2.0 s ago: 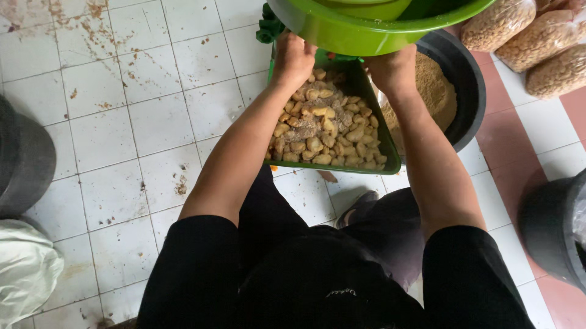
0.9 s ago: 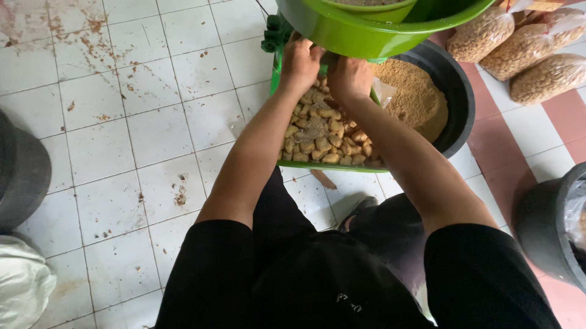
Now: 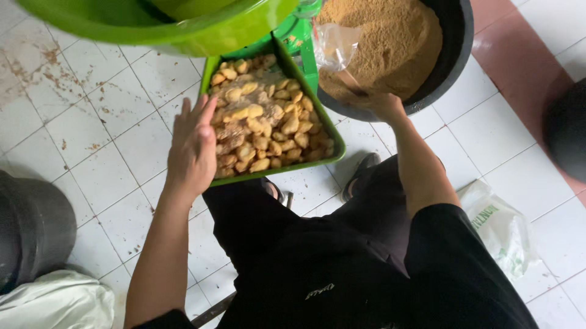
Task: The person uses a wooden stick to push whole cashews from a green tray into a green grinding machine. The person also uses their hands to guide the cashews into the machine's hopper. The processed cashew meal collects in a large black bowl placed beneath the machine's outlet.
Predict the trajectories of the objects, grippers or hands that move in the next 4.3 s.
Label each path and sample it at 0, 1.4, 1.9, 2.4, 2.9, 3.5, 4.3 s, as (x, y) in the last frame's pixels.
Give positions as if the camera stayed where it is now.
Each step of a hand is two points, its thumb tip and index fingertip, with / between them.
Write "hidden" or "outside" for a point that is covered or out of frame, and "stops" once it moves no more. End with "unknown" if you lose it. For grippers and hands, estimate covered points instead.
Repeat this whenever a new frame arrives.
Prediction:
flat wooden stick: (359, 90) (455, 90) (312, 146) (308, 139) (313, 141) (337, 154) (292, 138)
left hand: (205, 126)/(214, 98) (245, 154)/(228, 125) (245, 148)/(232, 124) (265, 88)/(258, 101) (263, 91)/(259, 99) (263, 94)/(270, 90) (268, 96)/(272, 86)
right hand: (363, 101)/(366, 95) (549, 137)/(575, 140) (343, 159)/(372, 159) (322, 144)/(347, 145) (351, 168)/(378, 167) (367, 189)/(405, 194) (321, 173)/(338, 169)

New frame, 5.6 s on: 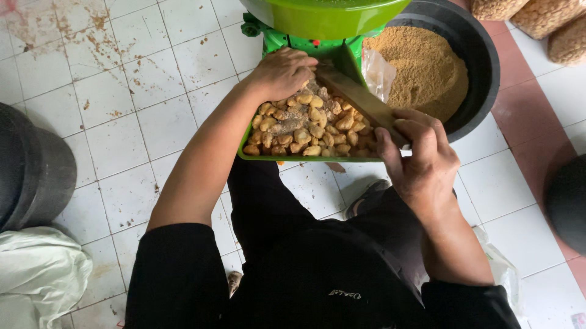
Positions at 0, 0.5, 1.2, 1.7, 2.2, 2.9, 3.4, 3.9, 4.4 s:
flat wooden stick: (362, 101) (356, 102) (384, 105) (352, 100) (414, 123) (361, 96) (352, 103) (430, 125) (465, 116)
right hand: (383, 133)/(407, 128) (365, 136)/(384, 127) (406, 127)/(435, 123) (361, 142)/(378, 132) (450, 147)/(484, 137) (386, 130)/(408, 129) (368, 136)/(387, 131) (490, 174)/(508, 163) (585, 214)/(548, 181)

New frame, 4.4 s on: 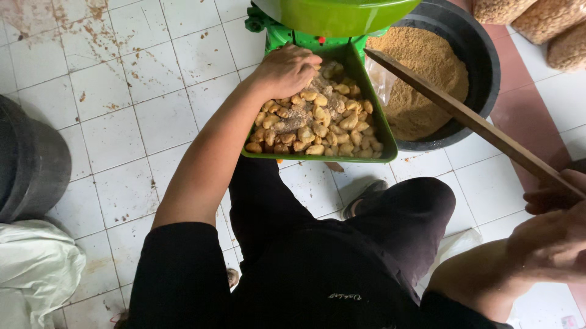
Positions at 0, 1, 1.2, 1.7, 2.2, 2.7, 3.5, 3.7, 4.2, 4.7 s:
flat wooden stick: (472, 121) (380, 107) (367, 95) (443, 127) (387, 100) (406, 129) (382, 114) (369, 109) (399, 130) (368, 102)
right hand: outside/(551, 188) (397, 129)/(420, 128) (379, 134)/(399, 124) (473, 155)/(509, 150) (405, 125)/(433, 116) (453, 162)/(484, 158) (395, 136)/(422, 132) (390, 144)/(414, 141) (445, 181)/(474, 178) (383, 139)/(403, 130)

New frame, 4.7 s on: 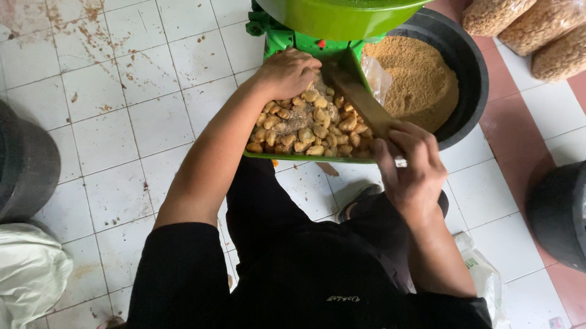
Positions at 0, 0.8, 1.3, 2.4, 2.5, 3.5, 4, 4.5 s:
flat wooden stick: (364, 105) (411, 84) (381, 88) (373, 122) (367, 114) (433, 135) (405, 121) (377, 102)
right hand: (379, 140)/(398, 132) (450, 88)/(482, 79) (410, 101)/(434, 100) (390, 144)/(415, 145) (383, 147)/(406, 146) (497, 182)/(515, 171) (427, 141)/(457, 127) (398, 127)/(423, 116)

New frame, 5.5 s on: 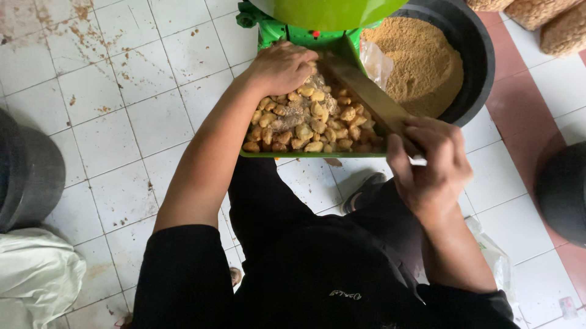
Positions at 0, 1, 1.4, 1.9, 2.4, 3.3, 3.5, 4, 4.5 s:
flat wooden stick: (369, 99) (363, 105) (420, 127) (395, 115) (366, 106) (367, 108) (355, 96) (441, 139) (388, 113)
right hand: (393, 133)/(414, 131) (377, 137)/(398, 136) (465, 165)/(493, 161) (424, 147)/(450, 133) (391, 145)/(411, 139) (384, 134)/(407, 131) (374, 139)/(390, 132) (502, 190)/(529, 176) (421, 142)/(446, 142)

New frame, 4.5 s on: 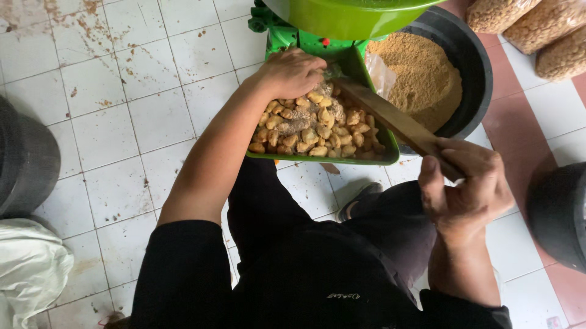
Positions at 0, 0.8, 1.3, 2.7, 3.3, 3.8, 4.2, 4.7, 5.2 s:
handful of grey-brown crumbs: hidden hidden hidden outside (355, 33) (380, 89) (356, 103) hidden hidden

